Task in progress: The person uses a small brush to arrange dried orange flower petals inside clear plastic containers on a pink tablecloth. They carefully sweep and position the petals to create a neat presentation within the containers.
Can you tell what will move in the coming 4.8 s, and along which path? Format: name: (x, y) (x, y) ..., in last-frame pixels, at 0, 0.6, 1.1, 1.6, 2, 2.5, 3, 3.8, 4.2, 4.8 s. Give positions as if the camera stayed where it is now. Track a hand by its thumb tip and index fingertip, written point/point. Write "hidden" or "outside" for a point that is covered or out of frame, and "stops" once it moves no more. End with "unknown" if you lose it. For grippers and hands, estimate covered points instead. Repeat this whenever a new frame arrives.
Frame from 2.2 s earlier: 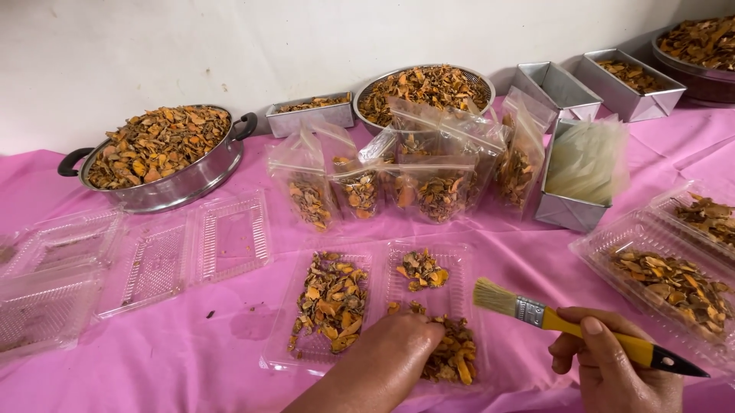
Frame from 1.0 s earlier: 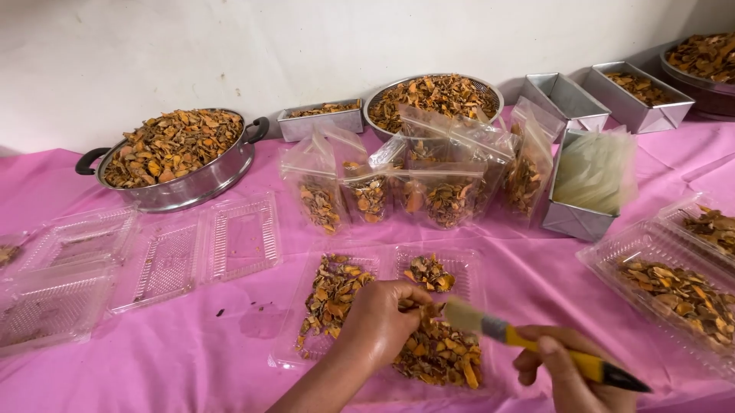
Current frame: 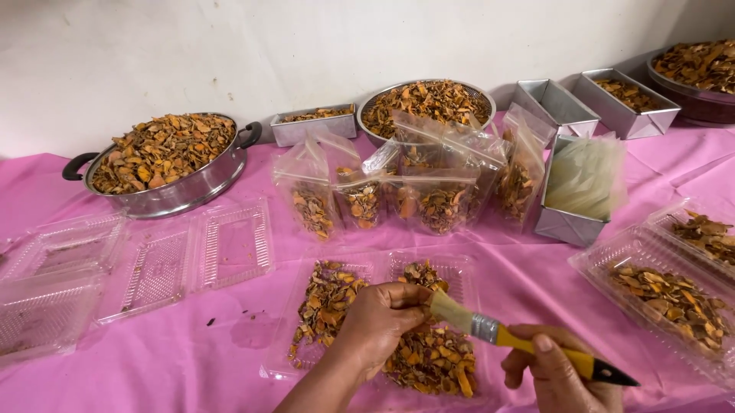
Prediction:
yellow-handled paintbrush: (531, 341) (569, 334) (597, 336) (592, 338) (556, 338) (537, 340) (551, 335) (559, 327) (580, 329) (514, 286)
clear plastic clamshell container with dried petals: (377, 322) (377, 322) (377, 322) (377, 322) (377, 322) (377, 322) (377, 322) (377, 322) (377, 322) (388, 313)
pinch of dried orange petals: (427, 306) (418, 278) hidden hidden hidden hidden hidden hidden hidden hidden
pinch of dried orange petals: hidden hidden hidden hidden (443, 317) (439, 296) (437, 305) (419, 280) hidden hidden
left hand: (431, 314)/(436, 297) (410, 280)/(421, 269) (407, 309)/(428, 328) (449, 353)/(453, 362) (443, 324)/(452, 316) (440, 316)/(443, 299) (435, 311)/(432, 297) (423, 282)/(421, 274) (405, 287)/(414, 296) (423, 339)/(437, 346)
right hand: (540, 348)/(519, 334) (581, 327)/(553, 320) (609, 328)/(582, 319) (605, 335)/(578, 326) (567, 348)/(547, 335) (550, 336)/(527, 326) (565, 340)/(539, 334) (568, 320)/(546, 314) (587, 323)/(561, 315) (509, 290)/(502, 276)

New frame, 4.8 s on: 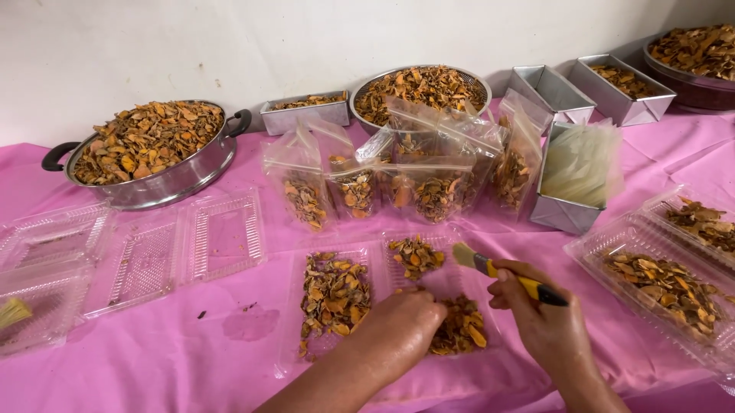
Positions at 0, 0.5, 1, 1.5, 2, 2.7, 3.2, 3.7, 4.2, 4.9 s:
yellow-handled paintbrush: (509, 274) (544, 295) (548, 299) (556, 308) (534, 329) (526, 317) (545, 312) (520, 311) (575, 308) (582, 311)
pinch of dried orange petals: hidden hidden hidden hidden (433, 285) (429, 293) (433, 286) (428, 260) hidden hidden
left hand: (417, 328)/(432, 335) (416, 323)/(424, 333) (411, 327)/(431, 325) (427, 311)/(444, 314) (435, 294)/(438, 281) (434, 311)/(438, 263) (434, 298)/(436, 257) (430, 268)/(427, 244) (423, 250)/(440, 228) (426, 285)/(436, 299)
right hand: (504, 278)/(496, 265) (542, 296)/(525, 283) (546, 300)/(531, 285) (557, 306)/(539, 290) (538, 325)/(517, 315) (534, 311)/(510, 306) (561, 305)/(540, 299) (535, 311)/(507, 304) (589, 301)/(564, 291) (595, 305)/(572, 295)

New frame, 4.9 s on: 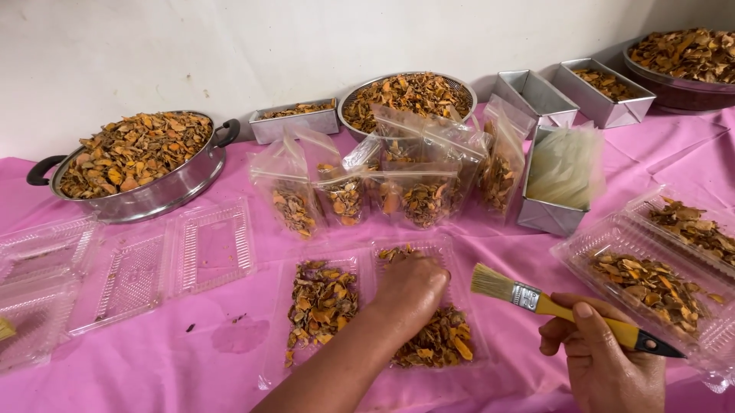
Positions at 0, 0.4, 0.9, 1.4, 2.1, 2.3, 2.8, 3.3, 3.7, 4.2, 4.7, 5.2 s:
yellow-handled paintbrush: (570, 312) (573, 314) (571, 313) (539, 309) (544, 318) (543, 320) (544, 317) (550, 316) (553, 317) (522, 319) (549, 309) (555, 311)
left hand: (417, 290)/(426, 304) (420, 293)/(427, 309) (421, 296)/(432, 311) (453, 280)/(453, 277) (408, 312)/(403, 322) (405, 316)/(400, 325) (406, 313)/(400, 316) (420, 312)/(418, 316) (428, 312)/(436, 309) (425, 284)/(428, 276) (419, 249)/(433, 239) (409, 298)/(413, 304)
right hand: (582, 306)/(559, 297) (583, 309)/(561, 295) (580, 310)/(559, 298) (545, 315)/(528, 305) (549, 313)/(532, 303) (549, 315)/(532, 304) (552, 315)/(533, 301) (557, 315)/(537, 301) (559, 315)/(539, 301) (534, 320)/(510, 307) (555, 306)/(537, 295) (563, 306)/(546, 297)

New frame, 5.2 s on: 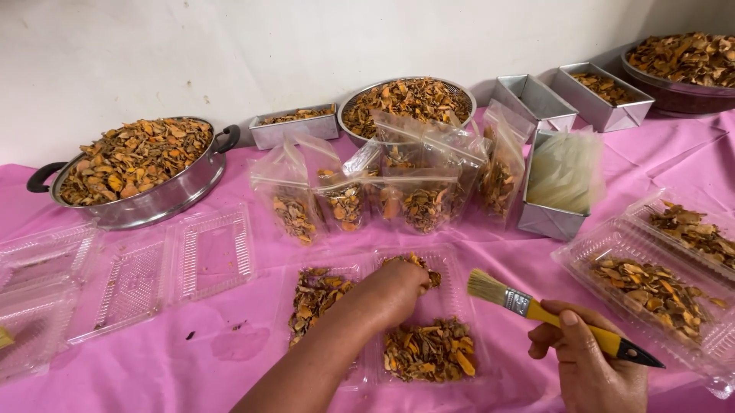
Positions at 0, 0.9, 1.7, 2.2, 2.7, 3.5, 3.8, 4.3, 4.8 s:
yellow-handled paintbrush: (559, 319) (568, 318) (526, 323) (534, 323) (533, 346) (527, 342) (519, 331) (523, 332) (535, 311)
pinch of dried orange petals: hidden hidden hidden (453, 324) (436, 298) (431, 292) (432, 293) (427, 291) (424, 291)
left hand: (411, 306)/(416, 312) (415, 331)/(434, 337) (464, 337)/(469, 356) (451, 343)/(453, 333) (435, 312)/(434, 295) (430, 306)/(426, 290) (433, 304)/(426, 287) (428, 299)/(422, 282) (425, 298)/(419, 278)
right hand: (567, 314)/(549, 304) (576, 315)/(554, 303) (527, 319)/(510, 310) (538, 320)/(519, 309) (538, 346)/(522, 334) (539, 347)/(516, 335) (535, 325)/(510, 324) (538, 328)/(517, 326) (556, 308)/(529, 300)

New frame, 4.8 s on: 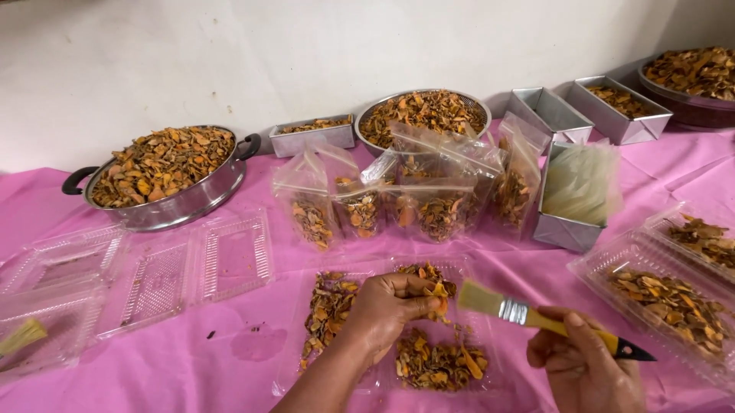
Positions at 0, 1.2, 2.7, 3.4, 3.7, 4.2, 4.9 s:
yellow-handled paintbrush: (551, 322) (533, 337) (595, 335) (589, 338) (548, 359) (543, 358) (562, 340)
left hand: (440, 305)/(434, 285) (439, 295)/(438, 284) (426, 369)/(439, 375) (438, 354)/(454, 358) (453, 340)/(460, 318) (443, 326)/(444, 312) (441, 333)/(441, 281)
right hand: (573, 320)/(545, 311) (559, 324)/(531, 328) (615, 332)/(584, 320) (606, 335)/(579, 323) (558, 368)/(537, 345) (555, 360)/(531, 344) (571, 343)/(546, 330)

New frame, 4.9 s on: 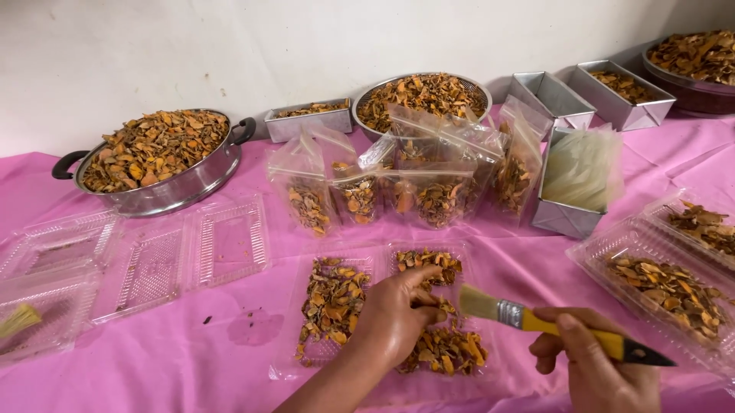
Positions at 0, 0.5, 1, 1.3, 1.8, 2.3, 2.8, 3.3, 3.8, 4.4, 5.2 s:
yellow-handled paintbrush: (559, 325) (542, 318) (566, 313) (592, 323) (590, 327) (603, 331) (556, 326) (526, 318) (529, 320) (541, 320) (558, 327)
pinch of dried orange petals: (446, 307) (445, 295) (445, 268) (429, 237) hidden hidden hidden hidden hidden hidden hidden
left hand: (438, 318)/(439, 267) (443, 301)/(436, 261) (448, 279)/(447, 254) (411, 248)/(438, 229) (414, 268)/(430, 275) (460, 371)/(479, 371) (458, 361)/(465, 350) (468, 362)/(474, 366) (481, 376)/(478, 371) (460, 351)/(459, 360) (442, 332)/(449, 334)
right hand: (568, 327)/(544, 315) (559, 321)/(530, 318) (577, 311)/(553, 299) (603, 320)/(581, 307) (601, 325)/(578, 310) (614, 328)/(589, 316) (558, 329)/(539, 315) (525, 317)/(511, 309) (528, 320)/(513, 312) (540, 320)/(524, 305) (570, 328)/(545, 313)

